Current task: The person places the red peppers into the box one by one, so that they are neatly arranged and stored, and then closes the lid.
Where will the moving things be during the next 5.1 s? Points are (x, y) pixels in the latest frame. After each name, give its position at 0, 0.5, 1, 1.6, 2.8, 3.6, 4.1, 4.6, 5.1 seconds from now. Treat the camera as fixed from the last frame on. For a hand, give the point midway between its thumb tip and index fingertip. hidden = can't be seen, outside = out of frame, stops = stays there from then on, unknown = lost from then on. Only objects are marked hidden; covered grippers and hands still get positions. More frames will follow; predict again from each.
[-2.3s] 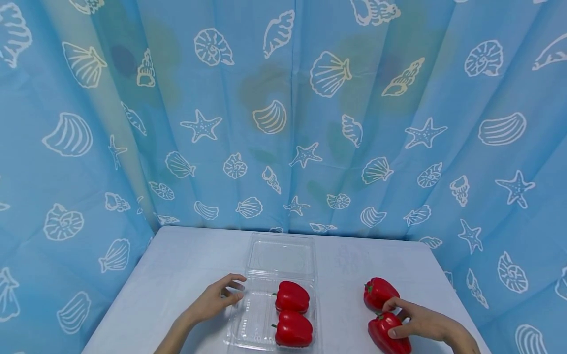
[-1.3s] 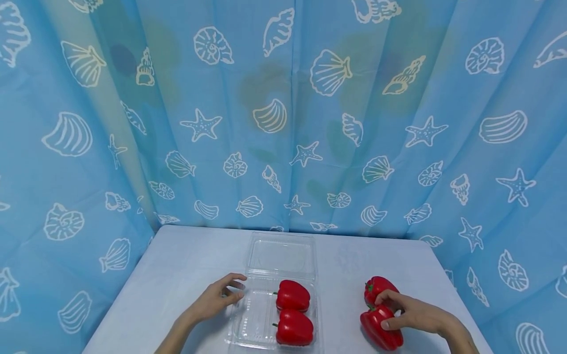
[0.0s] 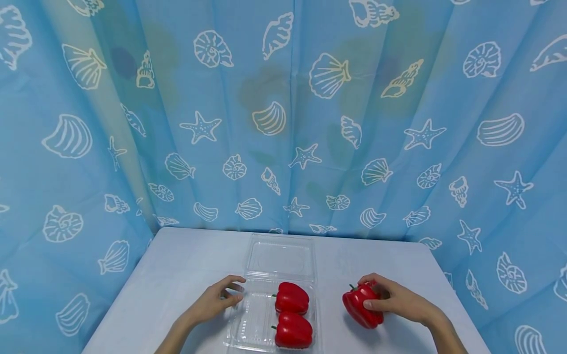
red bell pepper: (363, 306) (356, 301) (351, 296) (340, 291) (324, 287) (314, 285) (306, 284) (297, 283) (289, 281)
right hand: (363, 288) (357, 284) (351, 280) (340, 277) (325, 274) (316, 273) (310, 272) (300, 271) (294, 269)

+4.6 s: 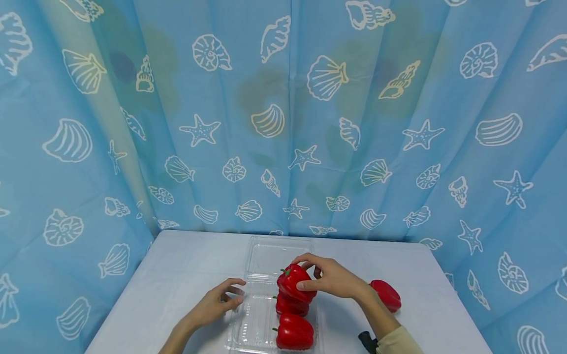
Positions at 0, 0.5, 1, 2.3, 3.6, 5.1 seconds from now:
red bell pepper: (297, 284) (289, 282) (284, 282) (262, 289) (260, 297) (260, 302)
right hand: (300, 272) (294, 271) (289, 271) (264, 279) (261, 289) (264, 290)

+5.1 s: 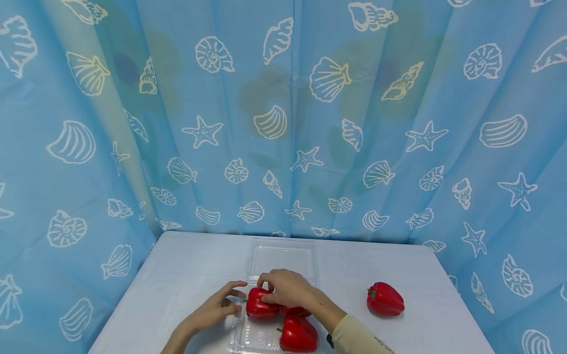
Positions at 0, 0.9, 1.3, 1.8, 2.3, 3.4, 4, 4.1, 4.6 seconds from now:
right hand: (267, 292) (269, 292) (269, 292) (284, 281) (304, 291) (318, 281) (340, 277) (344, 276) (364, 277)

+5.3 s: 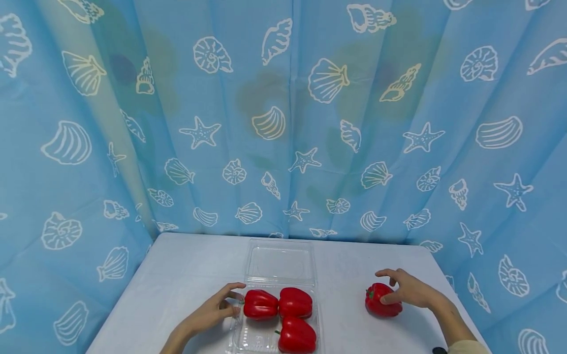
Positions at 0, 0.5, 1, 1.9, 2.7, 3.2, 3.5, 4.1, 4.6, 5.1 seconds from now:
red bell pepper: (384, 300) (384, 300) (383, 300) (382, 300) (378, 300) (371, 298) (364, 295) (351, 292) (339, 292) (333, 291)
right hand: (380, 284) (379, 288) (380, 290) (379, 289) (375, 287) (369, 285) (362, 282) (349, 278) (338, 277) (332, 278)

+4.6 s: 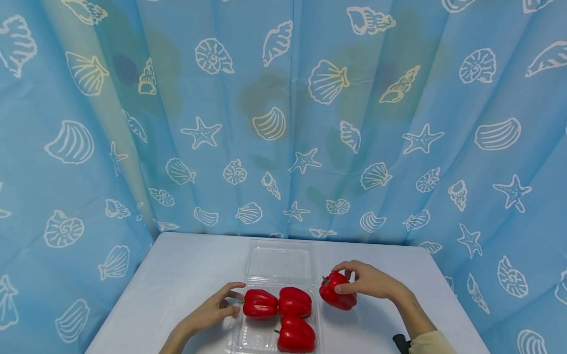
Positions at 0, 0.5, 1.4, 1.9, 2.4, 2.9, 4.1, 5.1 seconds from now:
red bell pepper: (338, 291) (332, 290) (324, 289) (316, 288) (306, 289) (294, 295) (270, 310) (260, 329)
right hand: (337, 277) (331, 277) (323, 277) (316, 276) (309, 277) (298, 281) (273, 297) (263, 317)

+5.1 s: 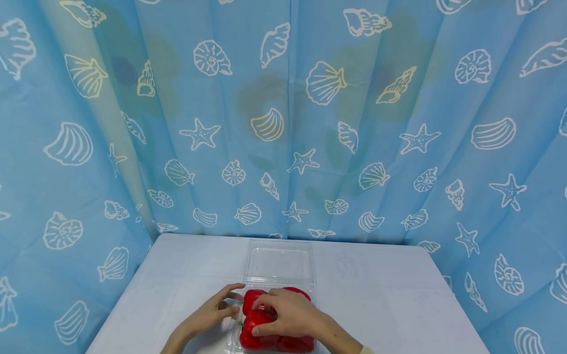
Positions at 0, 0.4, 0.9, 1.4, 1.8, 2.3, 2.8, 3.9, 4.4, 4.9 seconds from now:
right hand: (262, 317) (266, 318) (267, 319) (267, 319) (268, 320) (269, 323) (267, 323) (269, 323) (269, 323) (278, 296)

